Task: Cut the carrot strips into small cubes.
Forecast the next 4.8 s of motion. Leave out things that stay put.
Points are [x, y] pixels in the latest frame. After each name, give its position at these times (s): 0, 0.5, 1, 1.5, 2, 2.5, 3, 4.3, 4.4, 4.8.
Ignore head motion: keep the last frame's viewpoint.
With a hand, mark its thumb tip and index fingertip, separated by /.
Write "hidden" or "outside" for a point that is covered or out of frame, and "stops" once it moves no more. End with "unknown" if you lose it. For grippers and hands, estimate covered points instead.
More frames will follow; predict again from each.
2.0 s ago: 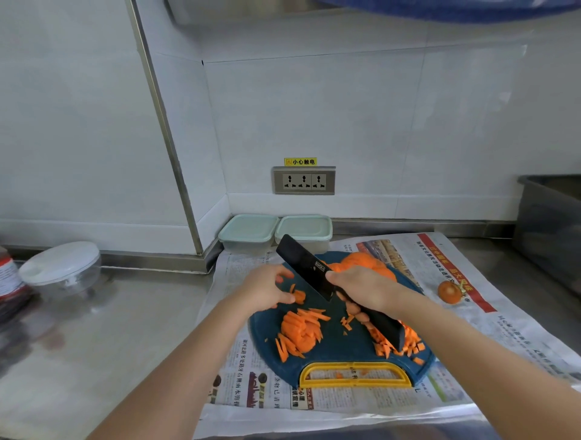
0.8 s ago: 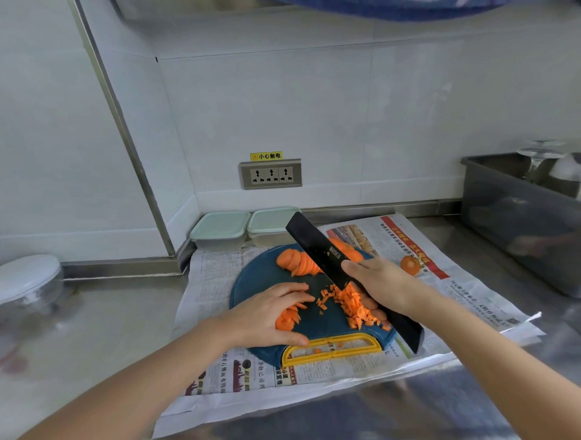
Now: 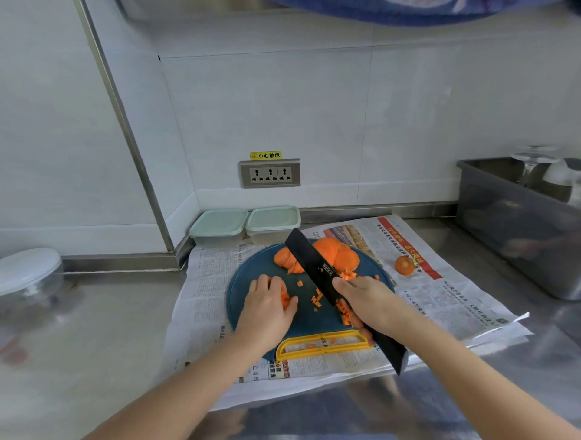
black kitchen knife: [330, 285] [324, 309] [306, 298] [295, 314] [293, 310] [296, 297] [292, 302] [283, 300] [284, 302] [279, 293]
left hand: [297, 294]/[287, 287] [281, 268]/[278, 293] [300, 316]/[270, 268] [289, 307]/[277, 282] [288, 305]/[283, 285] [291, 307]/[279, 282] [285, 305]/[261, 276] [281, 305]/[273, 289] [281, 304]/[272, 286] [281, 309]/[274, 287]
right hand: [336, 279]/[350, 310] [330, 303]/[340, 333] [319, 302]/[318, 314] [301, 314]/[315, 333] [300, 318]/[304, 317] [306, 301]/[309, 313] [294, 305]/[312, 329] [290, 311]/[294, 317] [295, 311]/[297, 314] [291, 307]/[293, 310]

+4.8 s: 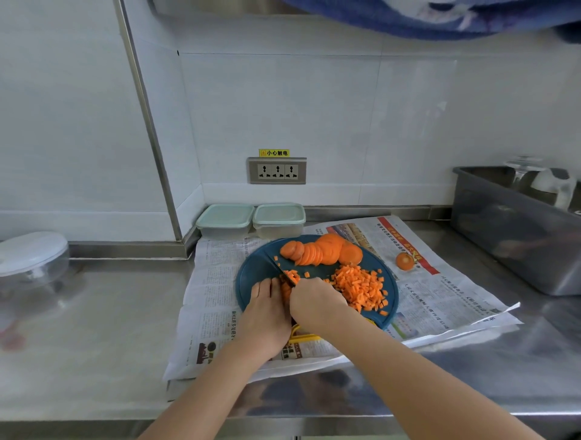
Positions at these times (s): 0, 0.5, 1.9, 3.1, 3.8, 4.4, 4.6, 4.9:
black kitchen knife: [289, 282] [304, 285] [292, 282] [291, 309] [285, 292] [289, 281] [294, 284] [301, 281]
left hand: [291, 297]/[283, 277] [281, 289]/[272, 264] [283, 289]/[284, 278] [277, 291]/[276, 295] [280, 290]/[278, 292] [280, 286]/[279, 280] [286, 288]/[275, 269] [298, 291]/[280, 270]
right hand: [301, 294]/[301, 299] [312, 288]/[319, 306] [300, 282]/[298, 285] [290, 318]/[305, 327] [298, 307]/[297, 309] [302, 283]/[302, 294] [301, 281]/[310, 300] [305, 276]/[320, 302]

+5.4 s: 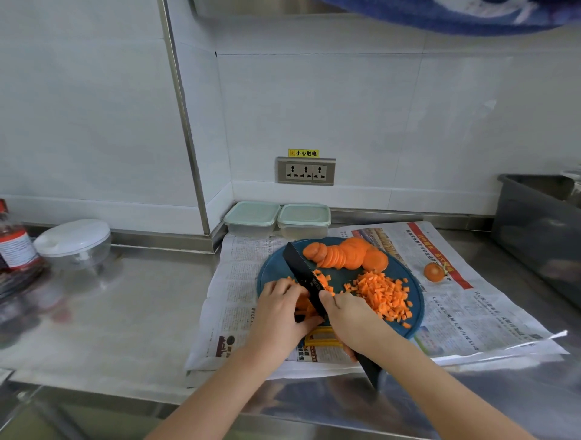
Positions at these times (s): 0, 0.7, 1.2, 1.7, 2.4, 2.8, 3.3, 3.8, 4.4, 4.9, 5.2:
black kitchen knife: [315, 291] [325, 284] [338, 275] [346, 275] [352, 277] [344, 292] [320, 306] [309, 305] [301, 290] [313, 300] [308, 309]
bunch of carrot strips: [308, 300] [306, 295] [306, 301] [306, 301] [306, 301] [306, 301] [301, 297] [304, 293] [302, 300] [295, 298] [299, 293]
left hand: [323, 311]/[309, 287] [319, 309]/[312, 299] [313, 284]/[307, 279] [311, 284]/[306, 284] [317, 293]/[311, 288] [300, 278]/[296, 277] [308, 303]/[286, 276] [304, 301]/[293, 280] [316, 306]/[294, 283] [304, 307]/[282, 285] [300, 307]/[288, 293]
right hand: [323, 289]/[331, 317] [330, 278]/[334, 310] [342, 268]/[346, 299] [351, 269]/[354, 300] [358, 272]/[362, 304] [352, 287]/[364, 320] [325, 307]/[341, 337] [309, 307]/[329, 330] [313, 290]/[315, 302] [324, 286]/[334, 311] [313, 305]/[330, 332]

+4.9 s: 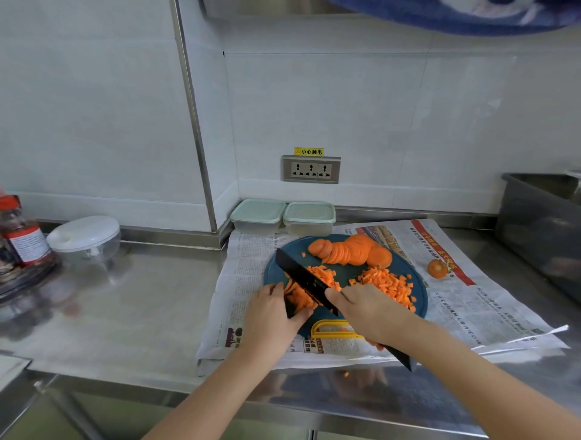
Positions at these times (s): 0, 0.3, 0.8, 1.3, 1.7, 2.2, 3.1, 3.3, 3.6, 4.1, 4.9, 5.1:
black kitchen knife: [320, 294] [315, 304] [294, 290] [307, 302] [292, 300] [346, 268] [419, 264] [425, 264] stops
bunch of carrot strips: [302, 293] [306, 288] [306, 282] [306, 287] [309, 284] [316, 287] [390, 295] hidden hidden hidden hidden hidden
left hand: [311, 301]/[289, 281] [307, 301]/[295, 288] [302, 297]/[296, 299] [290, 305]/[289, 303] [290, 305]/[292, 305] [301, 275]/[282, 256] [391, 262]/[385, 261] [365, 252]/[368, 249] [376, 239]/[373, 240] [329, 276]/[323, 278] [344, 277]/[326, 260] [343, 276]/[335, 271]
right hand: [331, 281]/[341, 305] [320, 300]/[337, 326] [302, 287]/[311, 306] [313, 297]/[334, 323] [297, 299]/[318, 321] [348, 261]/[362, 288] [421, 260]/[435, 291] [428, 258]/[439, 290] [425, 254]/[437, 289] [423, 252]/[437, 284] [424, 256]/[436, 287] [428, 255]/[441, 286]

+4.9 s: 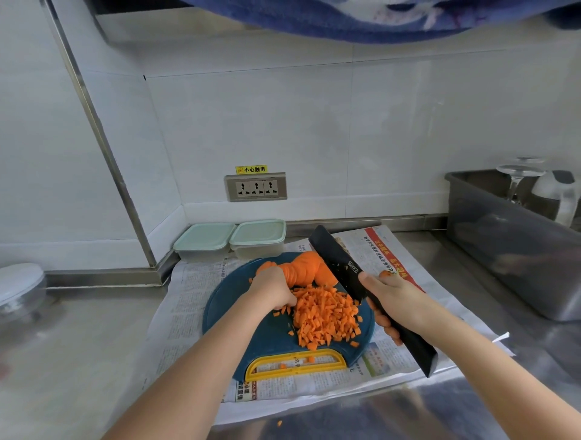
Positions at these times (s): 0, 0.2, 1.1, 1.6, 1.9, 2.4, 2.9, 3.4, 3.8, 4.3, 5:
black kitchen knife: [355, 283] [358, 282] [362, 283] [344, 290] [326, 316] [290, 339] [271, 331] [264, 334] [287, 305] [324, 292] [334, 274]
few leftover carrot strips: hidden hidden hidden [275, 330] [259, 323] [258, 334] [258, 337] [249, 339] [249, 317] [256, 315] hidden
left hand: [291, 301]/[274, 283] [288, 301]/[282, 296] [316, 277]/[317, 277] [287, 317]/[286, 317] [269, 325]/[262, 315] [255, 330]/[253, 332] [260, 334]/[258, 336] [256, 334]/[255, 335] [254, 331]/[249, 314] [258, 317]/[251, 296] [294, 301]/[281, 288]
right hand: [358, 276]/[372, 308] [362, 274]/[376, 307] [366, 277]/[380, 310] [348, 282]/[364, 316] [329, 306]/[351, 339] [292, 331]/[319, 363] [275, 318]/[291, 348] [268, 321]/[286, 354] [291, 294]/[304, 326] [328, 281]/[343, 315] [337, 268]/[351, 299]

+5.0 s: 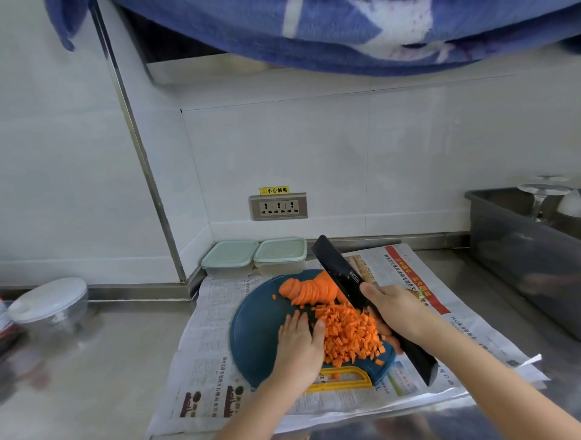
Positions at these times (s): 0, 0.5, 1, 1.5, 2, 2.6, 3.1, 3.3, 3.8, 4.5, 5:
black kitchen knife: [357, 290] [353, 275] [346, 276] [342, 274] [347, 272] [324, 294] [294, 343] [291, 345] [293, 351] stops
small stack of carrot slices: [292, 289] [292, 289] [295, 288] [302, 286] [301, 284] [280, 318] [271, 336] [270, 336] [269, 349] stops
left hand: [318, 317]/[304, 304] [296, 277]/[292, 277] [296, 309]/[295, 280] [315, 304]/[307, 281] [307, 298]/[307, 286] [282, 335]/[273, 326] [284, 354]/[267, 315] [287, 354]/[265, 321] [291, 361]/[271, 336] [279, 353]/[262, 326] [277, 360]/[269, 333]
right hand: [360, 285]/[374, 316] [355, 266]/[363, 295] [348, 272]/[356, 297] [344, 269]/[352, 294] [350, 267]/[356, 293] [329, 286]/[341, 318] [297, 340]/[316, 371] [297, 344]/[311, 375] [305, 347]/[307, 373] [303, 348]/[304, 351] [306, 354]/[307, 361]

